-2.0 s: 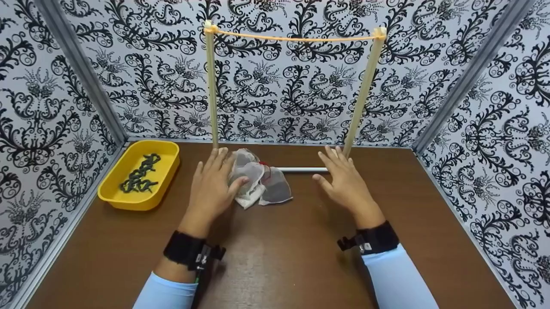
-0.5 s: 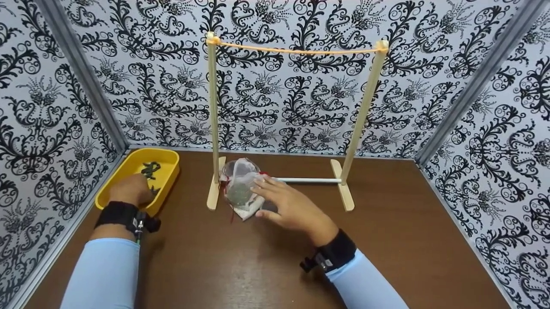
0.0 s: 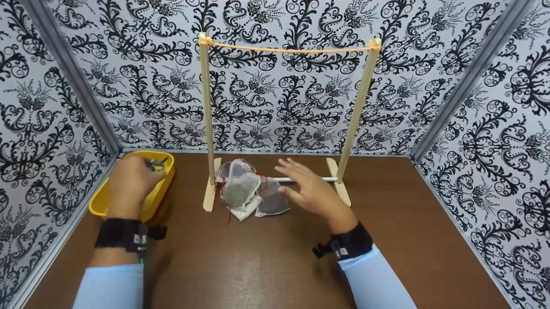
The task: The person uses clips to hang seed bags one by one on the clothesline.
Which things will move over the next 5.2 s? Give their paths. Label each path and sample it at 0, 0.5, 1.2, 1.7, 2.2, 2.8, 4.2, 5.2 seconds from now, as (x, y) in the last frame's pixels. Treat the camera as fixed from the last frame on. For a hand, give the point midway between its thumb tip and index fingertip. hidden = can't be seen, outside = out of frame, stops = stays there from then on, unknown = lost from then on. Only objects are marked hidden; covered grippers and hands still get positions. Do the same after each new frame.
mesh bag of green seeds: (239, 191) hidden hidden (249, 184) (248, 187) (245, 182) (239, 85) (241, 103)
dark green clip: (157, 163) (262, 168) (284, 181) (294, 175) (293, 179) (293, 177) (256, 45) (245, 76)
left hand: (163, 177) (260, 173) (281, 183) (244, 186) (245, 185) (243, 172) (236, 68) (236, 87)
right hand: (280, 181) (302, 167) (292, 180) (300, 175) (299, 179) (300, 177) (260, 35) (271, 75)

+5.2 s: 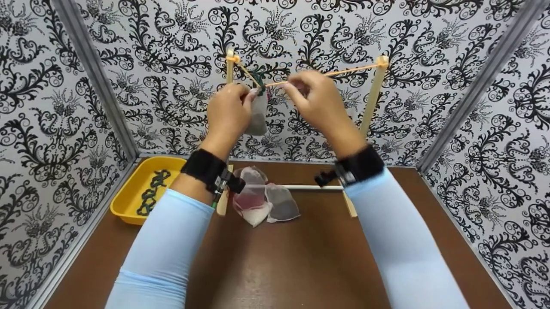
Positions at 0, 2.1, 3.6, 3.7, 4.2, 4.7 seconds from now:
dark green clip: hidden hidden (223, 154) (232, 155) (270, 173) (287, 178)
left hand: (254, 99) (155, 208) (229, 154) (238, 156) (274, 175) (287, 181)
right hand: (287, 88) (355, 206) (355, 207) (355, 207) (355, 206) (327, 176)

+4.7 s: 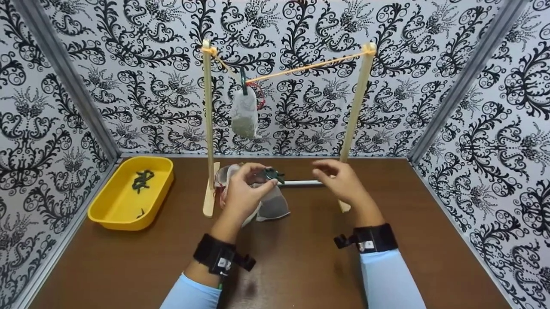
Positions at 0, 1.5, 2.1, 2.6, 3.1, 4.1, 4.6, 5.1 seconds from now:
mesh bag of dark seeds: (273, 203) (273, 203) (273, 203) (270, 197) (245, 170) (226, 103) stops
dark green clip: (274, 175) (295, 168) (298, 168) (299, 168) (302, 167) (264, 88) (237, 70) (234, 71)
left hand: (274, 178) (259, 191) (261, 192) (258, 180) (237, 149) (223, 81) stops
right hand: (315, 171) (305, 172) (309, 171) (311, 170) (312, 169) (275, 88) (242, 63) (237, 65)

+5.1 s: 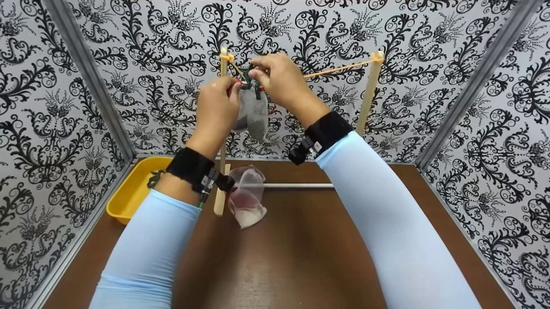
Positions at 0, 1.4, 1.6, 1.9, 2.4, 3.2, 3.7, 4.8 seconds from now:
left hand: (241, 88) (193, 144) (180, 159) (158, 190) (159, 197) (157, 202) unknown
right hand: (252, 71) (347, 180) (351, 187) (351, 201) stops

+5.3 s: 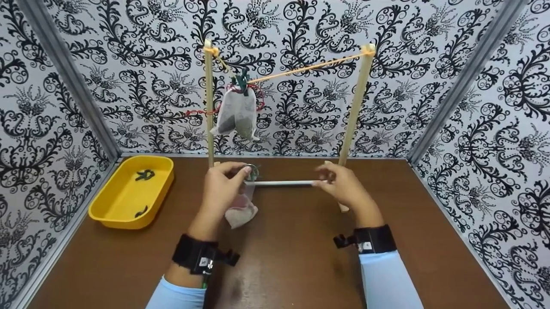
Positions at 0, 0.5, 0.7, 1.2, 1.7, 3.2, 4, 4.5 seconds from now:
mesh bag of red seeds: (242, 199) (242, 193) (242, 191) (243, 187) (247, 193) (264, 151) (268, 117) (267, 116)
dark green clip: (252, 172) (273, 183) (278, 185) (285, 177) (287, 178) (299, 165) (286, 75) (277, 79)
left hand: (251, 170) (271, 179) (274, 181) (247, 191) (245, 203) (262, 135) (268, 96) (267, 93)
right hand: (316, 180) (278, 184) (280, 187) (290, 181) (295, 177) (306, 164) (295, 72) (279, 75)

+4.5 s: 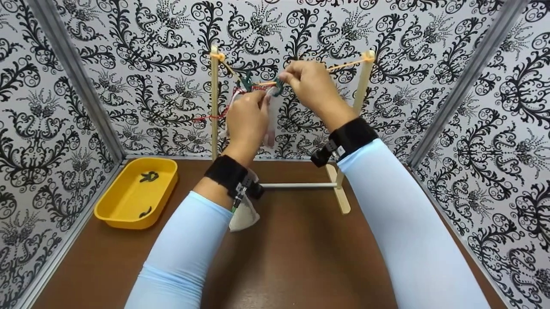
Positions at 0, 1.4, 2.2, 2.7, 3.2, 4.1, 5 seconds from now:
dark green clip: (145, 212) (145, 212) hidden hidden hidden (210, 169) (260, 178)
left hand: (271, 97) (261, 148) (163, 190) unknown
right hand: (282, 80) (335, 151) (346, 199) (345, 199) (345, 200) (344, 200) (329, 180)

